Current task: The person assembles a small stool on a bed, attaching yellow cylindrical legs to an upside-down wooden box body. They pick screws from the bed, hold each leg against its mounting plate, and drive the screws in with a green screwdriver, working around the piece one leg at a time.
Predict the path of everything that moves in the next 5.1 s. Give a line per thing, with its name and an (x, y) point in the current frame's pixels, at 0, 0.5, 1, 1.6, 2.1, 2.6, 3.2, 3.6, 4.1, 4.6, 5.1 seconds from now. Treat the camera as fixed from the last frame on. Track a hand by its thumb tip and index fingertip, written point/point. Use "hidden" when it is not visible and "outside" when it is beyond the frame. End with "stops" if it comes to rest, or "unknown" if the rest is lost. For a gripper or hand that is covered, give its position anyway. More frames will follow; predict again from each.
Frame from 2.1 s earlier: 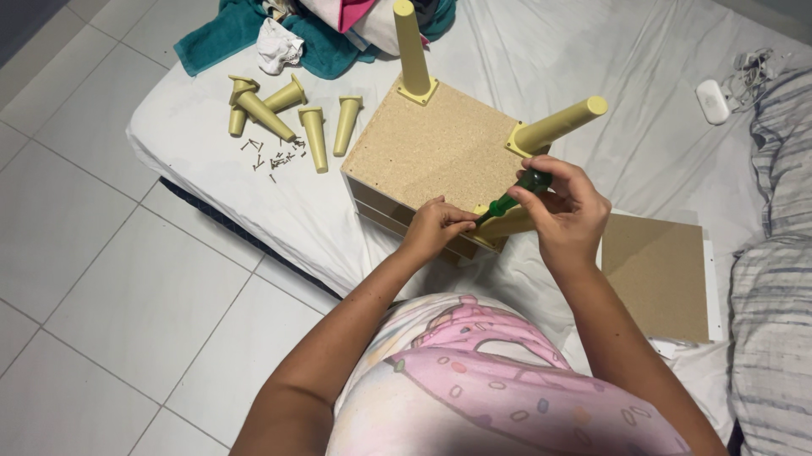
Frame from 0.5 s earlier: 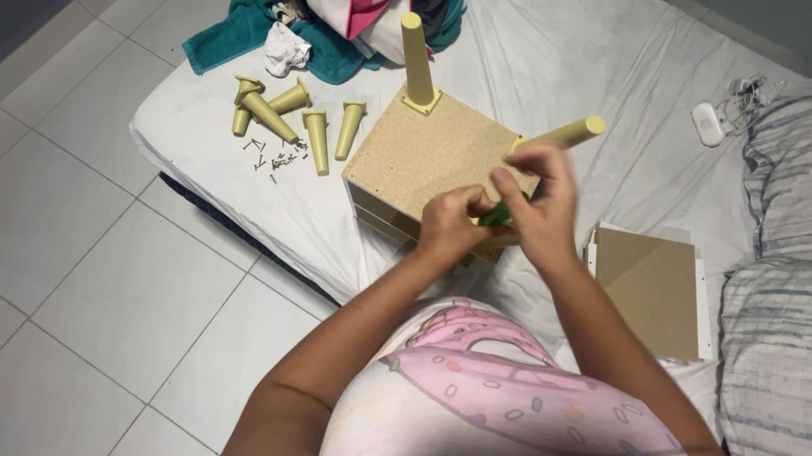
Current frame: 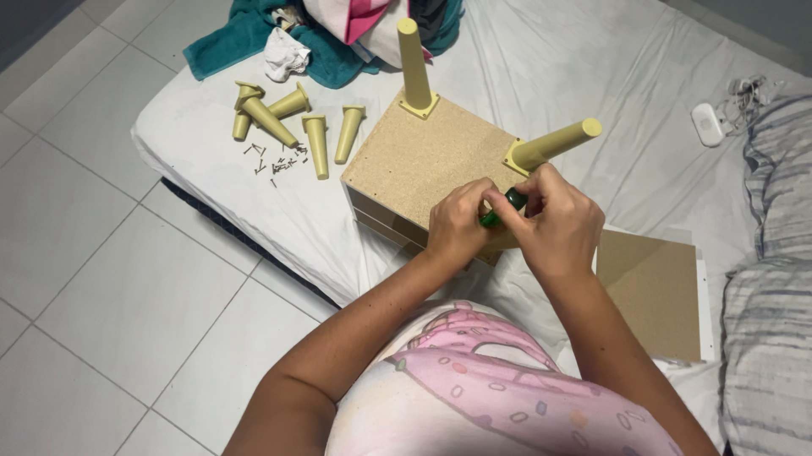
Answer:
green screwdriver: (500, 209) (504, 209) (503, 200) (502, 172) (496, 189) (513, 195) (506, 180) (501, 195) (499, 193) (498, 201) (553, 182)
left hand: (507, 213)/(492, 200) (506, 222)/(500, 197) (520, 213)/(512, 175) (512, 182)/(489, 166) (503, 213)/(506, 189) (520, 206)/(511, 174) (516, 194)/(488, 177) (502, 212)/(506, 189) (515, 213)/(502, 175) (476, 232)/(475, 191) (463, 236)/(466, 229)
right hand: (487, 195)/(525, 196) (493, 220)/(509, 199) (518, 199)/(518, 178) (501, 180)/(519, 159) (517, 201)/(512, 194) (505, 189)/(522, 164) (493, 190)/(521, 154) (508, 206)/(500, 180) (507, 195)/(509, 162) (507, 195)/(503, 168) (581, 179)/(595, 154)

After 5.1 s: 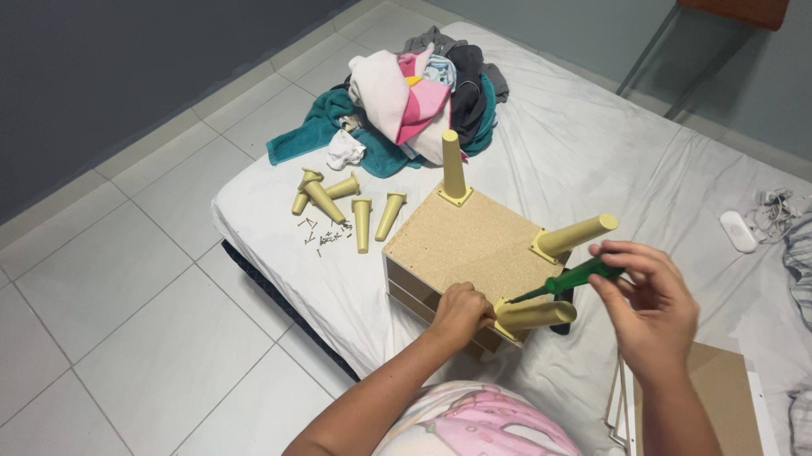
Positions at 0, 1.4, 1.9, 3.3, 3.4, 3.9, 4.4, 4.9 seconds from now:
green screwdriver: (568, 279) (594, 284) (594, 284) (611, 310) (612, 309) (609, 306) (602, 302) (590, 292)
left hand: (489, 323)/(491, 316) (339, 266)/(341, 266) (359, 285)/(353, 280) (507, 349)/(515, 311) (507, 349)/(514, 311) (505, 349)/(514, 313) (504, 354)/(512, 318) (513, 357)/(520, 313)
right hand: (595, 279)/(606, 258) (625, 287)/(656, 276) (628, 297)/(657, 291) (600, 309)/(625, 290) (601, 308)/(625, 290) (599, 301)/(623, 278) (588, 303)/(605, 276) (569, 293)/(590, 271)

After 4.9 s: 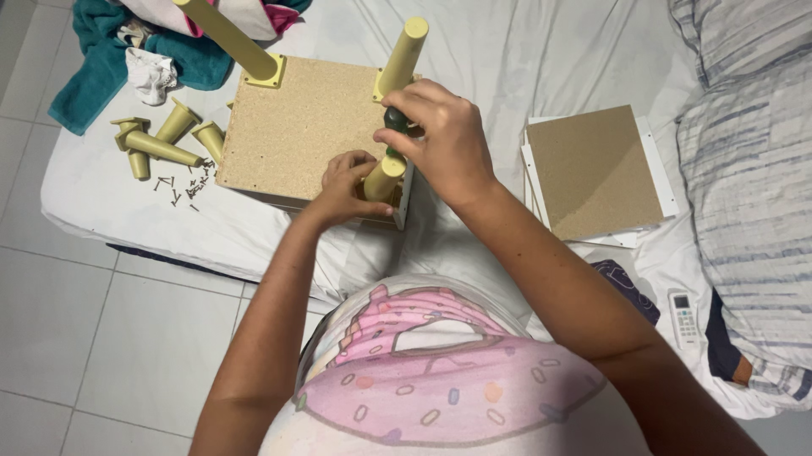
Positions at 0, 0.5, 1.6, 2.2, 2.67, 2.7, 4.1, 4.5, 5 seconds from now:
green screwdriver: (396, 124) (407, 131) (409, 133) (413, 108) (393, 112) (400, 111) (409, 100) (417, 110) (446, 168)
left hand: (393, 216)/(386, 168) (408, 144)/(404, 101) (432, 141)/(412, 107) (436, 121)/(414, 97) (421, 126)/(410, 101) (421, 125)/(405, 102) (425, 122)/(404, 89) (404, 111)/(408, 78) (405, 197)/(402, 189)
right hand: (377, 137)/(384, 100) (410, 145)/(382, 114) (393, 138)/(405, 113) (386, 121)/(399, 84) (416, 113)/(404, 104) (412, 116)/(404, 104) (383, 109)/(390, 78) (433, 92)/(434, 49) (463, 150)/(470, 116)

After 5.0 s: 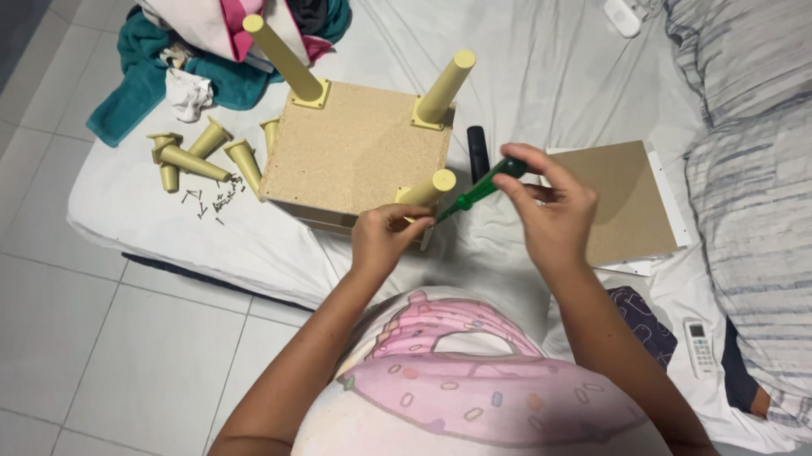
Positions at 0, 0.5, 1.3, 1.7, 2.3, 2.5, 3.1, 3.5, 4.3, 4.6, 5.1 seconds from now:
green screwdriver: (481, 190) (452, 203) (441, 203) (437, 209) (443, 209) (433, 213) (435, 198) (431, 209) (438, 189) (438, 196) (439, 186)
left hand: (431, 218)/(428, 209) (422, 230)/(419, 221) (425, 230)/(423, 221) (439, 225)/(423, 181) (462, 209)/(443, 190) (459, 219)/(448, 183) (467, 199)/(437, 176) (461, 207)/(435, 187) (452, 193)/(431, 176) (460, 204)/(440, 167) (474, 187)/(429, 178)
right hand: (498, 175)/(507, 145) (462, 200)/(469, 173) (438, 204)/(445, 175) (443, 217)/(427, 194) (434, 207)/(444, 182) (443, 218)/(430, 194) (437, 206)/(433, 181) (439, 233)/(422, 202) (431, 211)/(434, 176) (443, 197)/(443, 178) (420, 206)/(446, 179)

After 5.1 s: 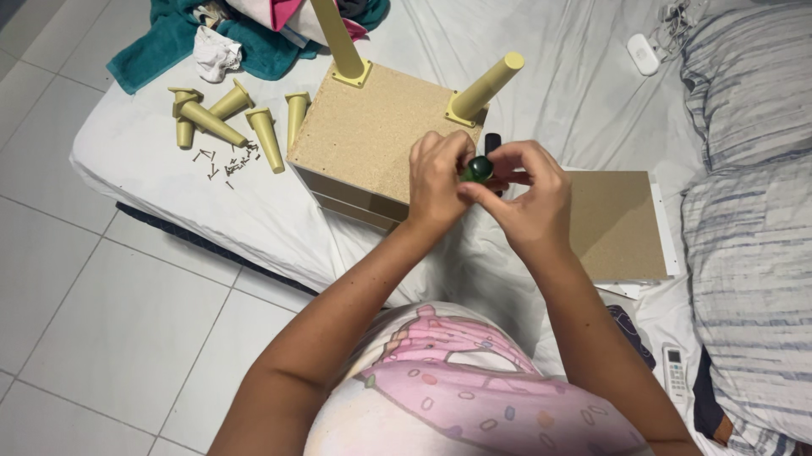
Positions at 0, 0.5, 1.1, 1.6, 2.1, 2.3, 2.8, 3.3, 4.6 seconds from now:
green screwdriver: (477, 170) (480, 184) (497, 184) (515, 232) (491, 180) hidden hidden hidden hidden
yellow tapered leg: (455, 170) (455, 170) (455, 170) (455, 170) (455, 164) (446, 172) (470, 157) (447, 167) (136, 149)
left hand: (506, 178)/(466, 162) (481, 198)/(471, 171) (442, 220)/(432, 210) (452, 205)/(446, 207) (451, 209)/(444, 208) (453, 206)/(441, 209) (435, 179)/(433, 174) (276, 213)/(276, 210) (186, 158)/(205, 165)
right hand: (460, 183)/(490, 161) (476, 200)/(483, 162) (513, 186)/(530, 153) (531, 227)/(525, 199) (457, 176)/(471, 159) (449, 193)/(470, 176) (475, 163)/(513, 178) (469, 167)/(494, 166) (184, 183)/(152, 141)

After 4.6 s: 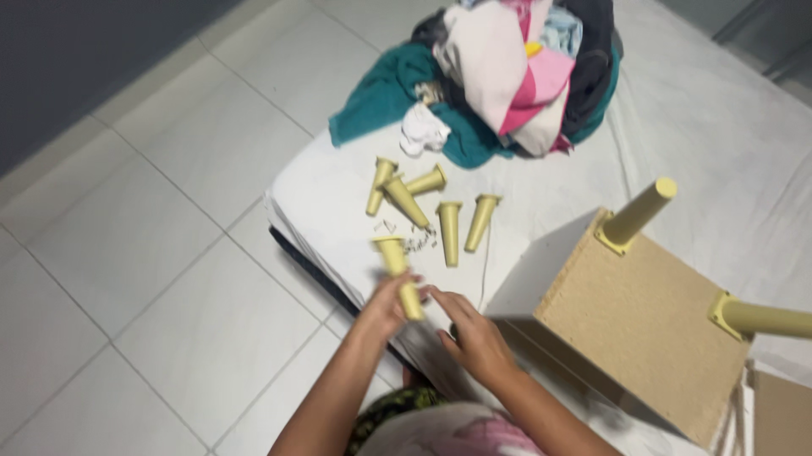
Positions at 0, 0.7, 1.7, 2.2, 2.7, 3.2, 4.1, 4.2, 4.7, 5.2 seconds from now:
green screwdriver: hidden hidden hidden outside (794, 330) (717, 444) (794, 374) (805, 364) (759, 393) (718, 382)
yellow tapered leg: (400, 275) (363, 193) (372, 199) stops
wooden box stool body: (634, 329) (634, 329) (645, 321) (683, 358) (664, 347) (649, 337) (672, 362) (664, 367) outside outside
left hand: (410, 266)/(415, 270) (369, 213)/(348, 191) (576, 230)/(578, 248) (568, 337)/(542, 309) (557, 420)/(539, 398) (594, 270)/(580, 267) (593, 386)/(583, 379) (593, 384)/(585, 381) (549, 361)/(547, 354) (693, 386)/(695, 355)
right hand: (444, 335)/(433, 288) (551, 417)/(543, 390) (703, 365)/(700, 389) (722, 300)/(739, 325) (678, 273)/(695, 249) (702, 355)/(688, 359) (687, 309)/(687, 283) (724, 314)/(719, 286) (770, 372)/(805, 366) (739, 374)/(757, 365)

